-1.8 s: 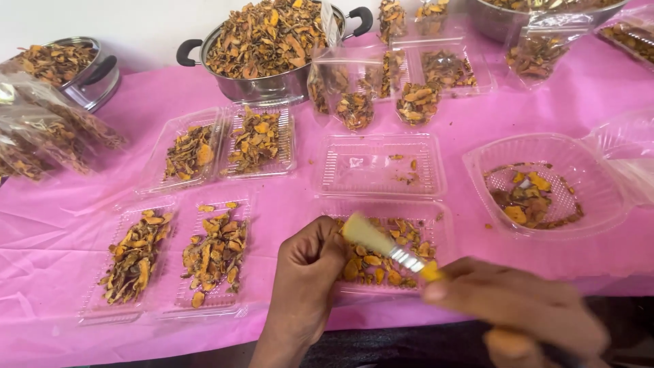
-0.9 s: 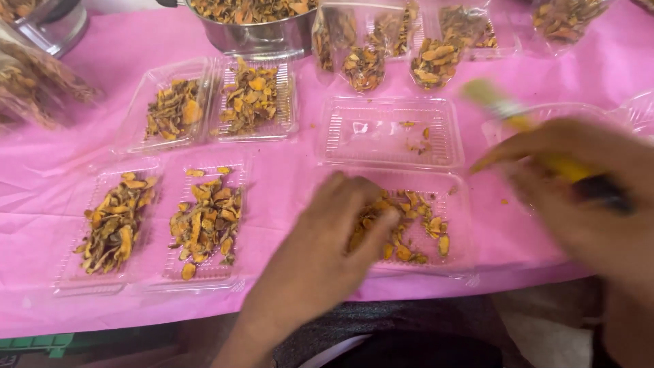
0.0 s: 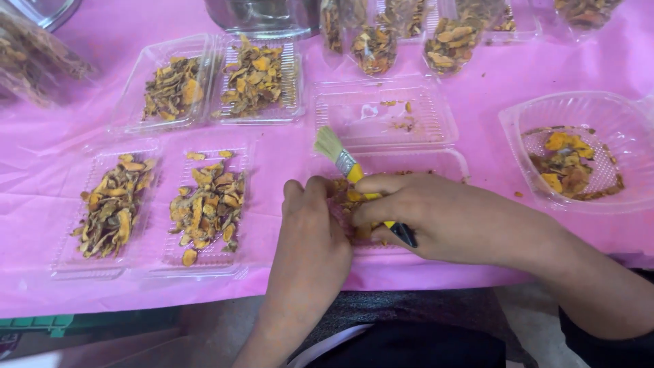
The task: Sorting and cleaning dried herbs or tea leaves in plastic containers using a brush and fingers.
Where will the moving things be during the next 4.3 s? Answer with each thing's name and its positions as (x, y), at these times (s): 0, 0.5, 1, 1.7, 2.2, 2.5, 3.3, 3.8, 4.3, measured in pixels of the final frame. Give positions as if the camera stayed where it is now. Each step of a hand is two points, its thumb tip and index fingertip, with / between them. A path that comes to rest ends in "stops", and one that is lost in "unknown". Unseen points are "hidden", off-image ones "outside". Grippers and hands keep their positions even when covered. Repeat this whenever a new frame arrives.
yellow-handled paintbrush: (368, 189) (430, 173) (570, 180) (550, 216) (507, 266) (449, 209) (520, 216) (503, 269) (459, 195)
dried turmeric slice: hidden (386, 205) (377, 198) (394, 205) (392, 206) (408, 223) (388, 210) (383, 201) (411, 208)
left hand: (322, 220)/(336, 203) (376, 214)/(382, 218) (369, 202)/(365, 224) (381, 207)/(381, 227) (378, 209)/(380, 228) (387, 217)/(383, 243) (375, 212)/(364, 244) (377, 209)/(369, 234) (395, 217)/(384, 239)
right hand: (366, 243)/(354, 238) (396, 211)/(390, 197) (592, 224)/(565, 167) (554, 238)/(539, 209) (523, 287)/(486, 277) (425, 247)/(427, 232) (501, 240)/(476, 223) (503, 284)/(470, 257) (445, 216)/(428, 187)

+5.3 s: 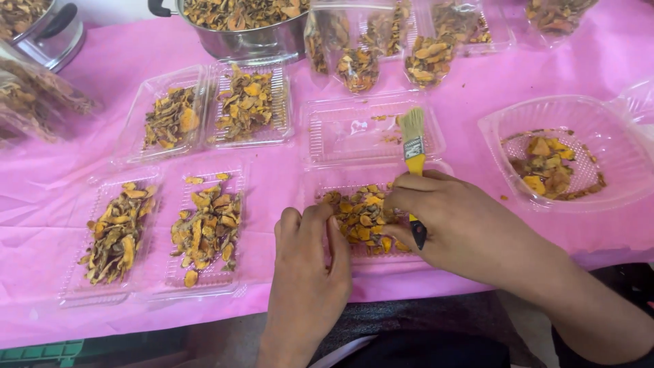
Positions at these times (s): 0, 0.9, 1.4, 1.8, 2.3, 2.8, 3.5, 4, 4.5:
yellow-handled paintbrush: (415, 176) (500, 204) (481, 265) (481, 268) (455, 278) (471, 240) (423, 208) (478, 283) (453, 188)
dried turmeric slice: hidden (374, 215) (362, 213) (369, 216) (362, 217) (376, 219) (381, 226) (359, 218) (416, 205)
left hand: (337, 228)/(338, 212) (362, 225)/(357, 245) (357, 224)/(365, 235) (362, 225)/(370, 238) (362, 229)/(367, 245) (366, 227)/(369, 248) (377, 236)/(368, 258) (361, 226)/(353, 253) (382, 236)/(382, 239)
right hand: (384, 227)/(394, 226) (523, 217)/(468, 182) (549, 265)/(481, 242) (528, 304)/(463, 253) (508, 327)/(445, 277) (470, 270)/(448, 239) (409, 228)/(400, 205) (491, 276)/(452, 252) (440, 213)/(423, 202)

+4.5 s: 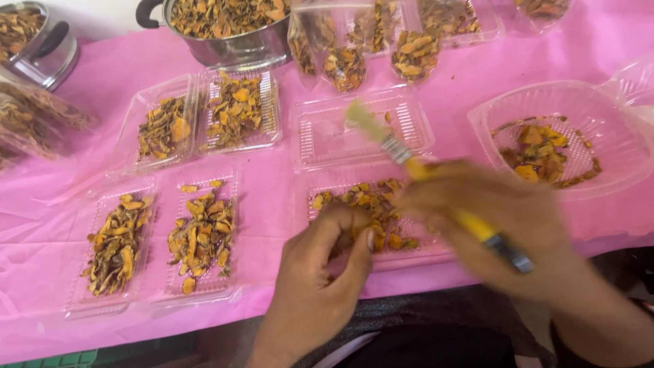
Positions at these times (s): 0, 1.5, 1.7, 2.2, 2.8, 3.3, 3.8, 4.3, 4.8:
yellow-handled paintbrush: (434, 186) (410, 189) (414, 184) (433, 214) (465, 266) (461, 224) (411, 221) (452, 259) (458, 286)
dried turmeric slice: hidden hidden (365, 208) (348, 215) (342, 217) (352, 217) (371, 236) (338, 218) (334, 214)
left hand: (368, 236)/(368, 239) (345, 222)/(347, 232) (352, 217)/(351, 233) (337, 221)/(328, 240) (338, 217)/(325, 245) (343, 220)/(332, 248) (366, 248)/(362, 263) (336, 230)/(323, 257) (336, 223)/(322, 254)
right hand: (422, 211)/(405, 201) (379, 219)/(380, 215) (380, 220)/(379, 214) (425, 251)/(396, 213) (546, 281)/(462, 231) (468, 259)/(434, 220) (382, 248)/(375, 227) (459, 255)/(427, 234) (471, 280)/(437, 242)

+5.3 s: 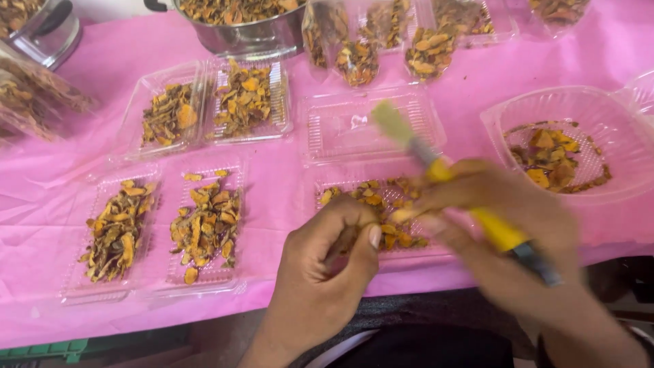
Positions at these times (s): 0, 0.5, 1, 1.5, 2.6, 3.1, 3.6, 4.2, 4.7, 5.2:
yellow-handled paintbrush: (462, 194) (552, 157) (452, 161) (451, 167) (500, 181) (442, 191) (490, 257) (519, 255) (433, 171) (432, 173)
dried turmeric slice: hidden hidden hidden hidden (442, 192) (378, 200) (365, 184) (377, 184) (392, 188) (393, 182)
left hand: (374, 230)/(371, 238) (333, 220)/(331, 208) (323, 243)/(332, 207) (324, 241)/(331, 209) (385, 207)/(395, 204) (381, 207)/(374, 220) (366, 190)/(364, 207) (376, 189)/(374, 206) (370, 183)/(378, 193) (395, 199)/(394, 211)
right hand: (430, 214)/(425, 204) (526, 162)/(489, 147) (460, 208)/(442, 214) (432, 205)/(440, 213) (455, 203)/(469, 185) (439, 208)/(426, 198) (571, 303)/(465, 241) (556, 274)/(482, 237) (404, 198)/(403, 185) (395, 186)/(394, 174)

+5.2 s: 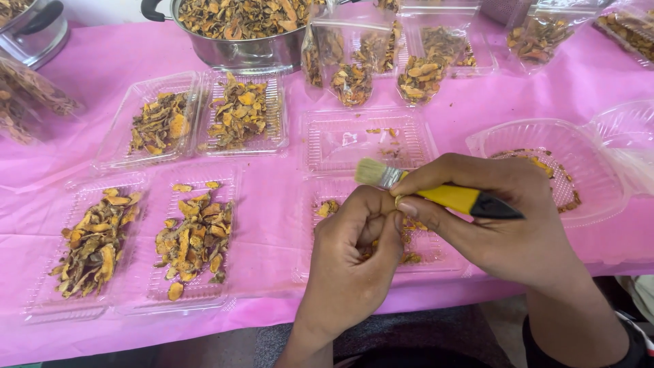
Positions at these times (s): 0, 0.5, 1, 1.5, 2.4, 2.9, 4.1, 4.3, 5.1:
yellow-handled paintbrush: (437, 194) (503, 276) (464, 284) (484, 204) (395, 187) (388, 181) (453, 280) (494, 247) (492, 265)
dried turmeric slice: (399, 201) (390, 193) (380, 191) (424, 203) hidden hidden hidden hidden hidden
left hand: (399, 217)/(399, 229) (389, 209)/(382, 229) (385, 204)/(379, 225) (400, 223)/(398, 221) (300, 228)/(298, 208) (303, 221)/(299, 214) (359, 214)/(360, 231) (363, 215)/(358, 237) (363, 217)/(364, 237)
right hand: (402, 205)/(401, 194) (543, 279)/(497, 229) (474, 291)/(450, 270) (439, 205)/(455, 188) (369, 228)/(358, 218) (367, 213)/(356, 210) (509, 258)/(461, 224) (512, 254)/(471, 221) (514, 278)/(462, 245)

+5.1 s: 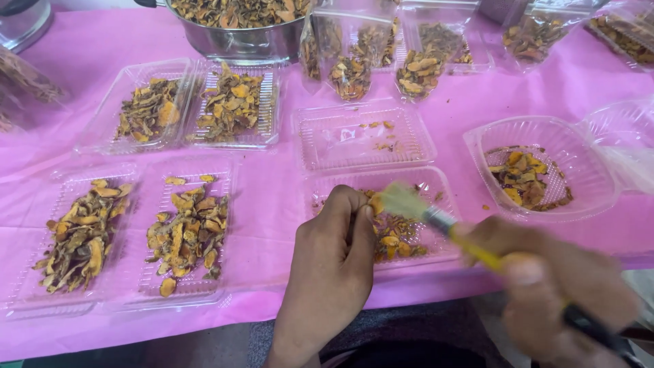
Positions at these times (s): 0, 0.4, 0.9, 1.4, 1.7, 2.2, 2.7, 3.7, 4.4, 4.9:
yellow-handled paintbrush: (496, 261) (470, 261) (495, 254) (433, 205) (438, 204) (490, 264) (513, 266) (582, 141) (403, 198) (406, 210)
round dried turmeric slice: (376, 202) (376, 205) (374, 205) (392, 223) (392, 218) (382, 202) (380, 201) (525, 154) hidden hidden
left hand: (364, 213)/(365, 233) (364, 212)/(360, 236) (360, 211)/(356, 240) (379, 224)/(390, 225) (384, 229)/(383, 241) (372, 213)/(383, 219) (371, 212)/(384, 218) (345, 205)/(347, 208) (329, 201)/(334, 210) (357, 214)/(360, 220)
right hand: (520, 274)/(464, 241) (489, 277)/(458, 249) (495, 290)/(459, 252) (406, 224)/(400, 218) (404, 209)/(401, 212) (481, 315)/(440, 266) (505, 305)/(457, 260) (535, 141)/(534, 140) (387, 249)/(381, 249) (390, 257)/(371, 256)

